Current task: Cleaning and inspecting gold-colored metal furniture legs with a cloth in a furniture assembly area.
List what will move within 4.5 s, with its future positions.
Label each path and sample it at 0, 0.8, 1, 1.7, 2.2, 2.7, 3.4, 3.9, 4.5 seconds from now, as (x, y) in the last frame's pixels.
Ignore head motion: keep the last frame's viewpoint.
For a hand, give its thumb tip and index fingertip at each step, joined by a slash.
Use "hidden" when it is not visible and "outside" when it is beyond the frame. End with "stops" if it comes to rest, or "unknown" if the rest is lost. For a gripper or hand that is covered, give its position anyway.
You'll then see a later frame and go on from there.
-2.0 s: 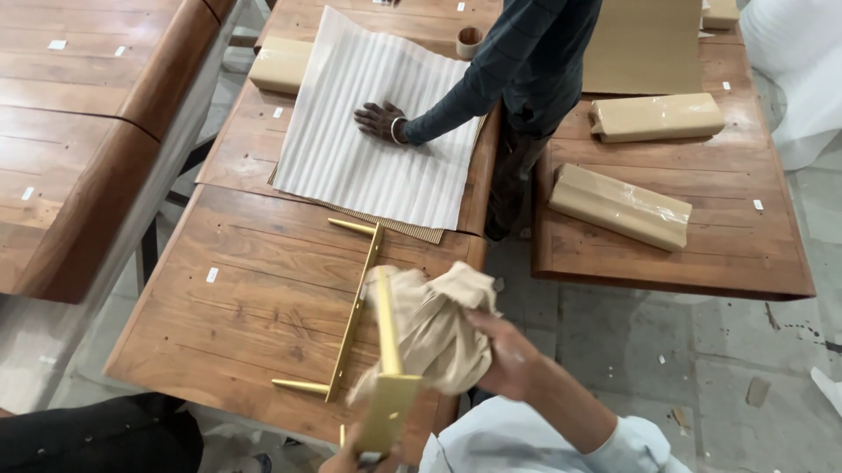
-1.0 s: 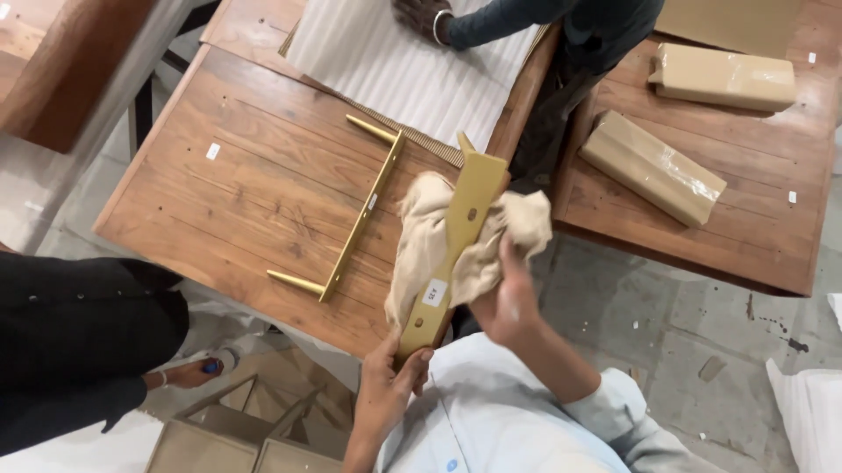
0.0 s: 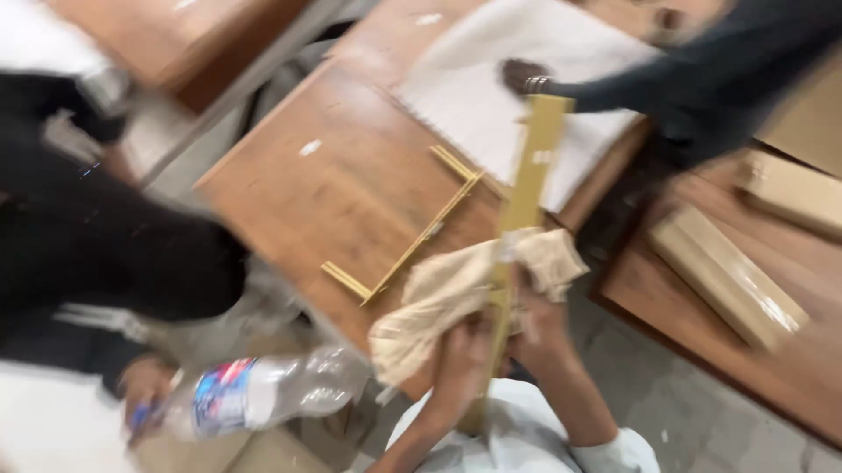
gold metal furniture leg: (508, 250) (420, 251) (386, 268) (335, 321) (329, 406) (315, 415) (368, 426) (396, 413) (310, 314)
beige cloth: (467, 289) (449, 320) (471, 351) (528, 290) (476, 271) (455, 250) (383, 290) (418, 281) (414, 283)
left hand: (473, 307)/(488, 318) (372, 218)/(401, 211) (332, 238)/(366, 229) (269, 325)/(322, 289) (261, 441)/(317, 412) (264, 427)/(338, 415) (365, 376)/(397, 420) (393, 405)/(403, 448) (245, 307)/(309, 305)
right hand: (517, 269)/(510, 258) (463, 304)/(458, 292) (487, 345)/(484, 334) (511, 292)/(502, 287) (468, 270)/(469, 281) (425, 276)/(430, 285) (400, 342)/(378, 322) (430, 289)/(420, 271) (430, 303)/(419, 285)

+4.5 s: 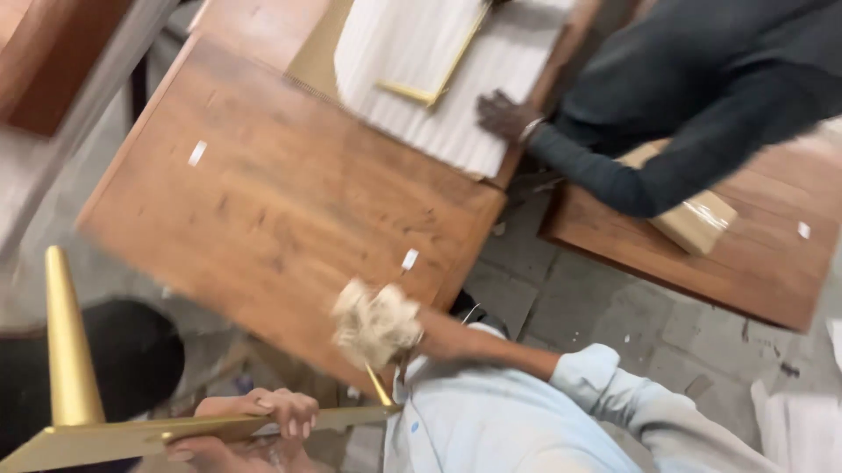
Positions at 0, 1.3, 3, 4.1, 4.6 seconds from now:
gold metal furniture leg: (263, 426) (450, 169) (418, 121) (388, 36) (388, 36)
beige cloth: (376, 323) (479, 220) (454, 165) (383, 321) (527, 319)
left hand: (179, 456)/(261, 412) (383, 367)/(374, 353) (402, 351)/(392, 339) unknown
right hand: (400, 339)/(383, 323) (464, 230)/(463, 227) (442, 191)/(449, 180) (433, 335)/(418, 317) (614, 387)/(608, 389)

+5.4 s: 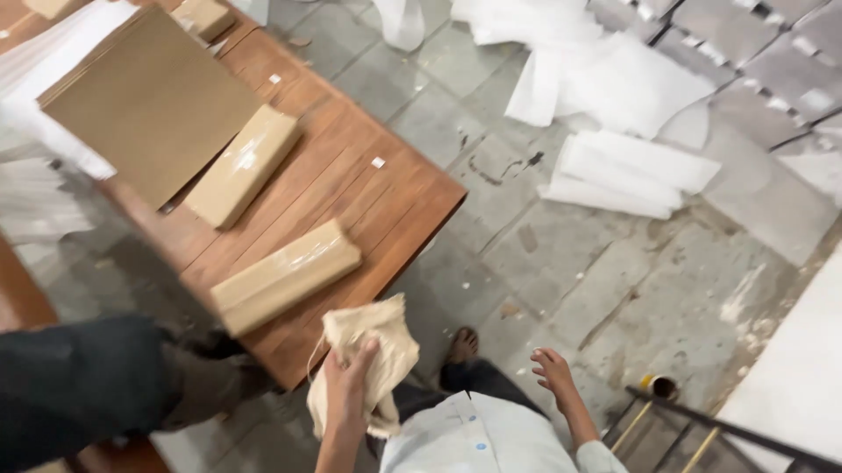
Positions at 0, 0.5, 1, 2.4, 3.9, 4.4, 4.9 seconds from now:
beige cloth: (368, 363) (482, 185) (472, 43) outside outside outside outside
left hand: (373, 345)/(367, 333) (475, 163)/(468, 160) (461, 25)/(454, 35) outside outside outside outside
right hand: (536, 353)/(532, 355) (624, 313)/(615, 317) unknown

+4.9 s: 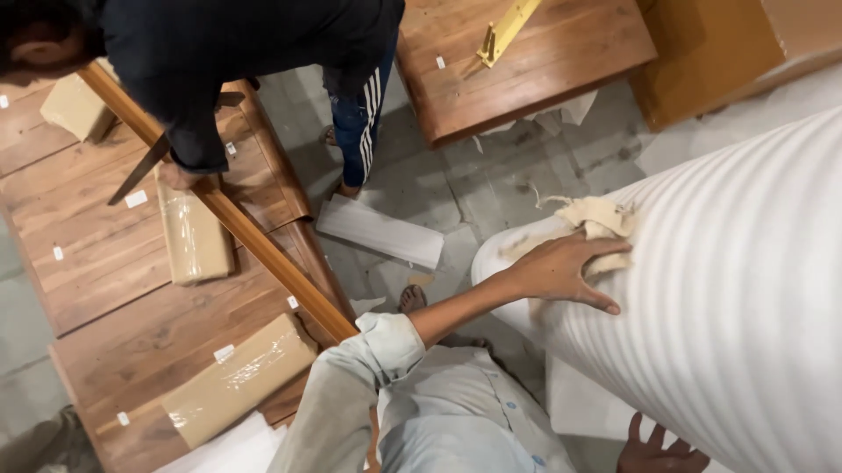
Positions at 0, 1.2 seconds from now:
beige cloth: (589, 231) (641, 338)
left hand: (614, 315)/(627, 244) (647, 384)/(658, 341)
right hand: (710, 451)/(724, 443) (638, 290)/(622, 280)

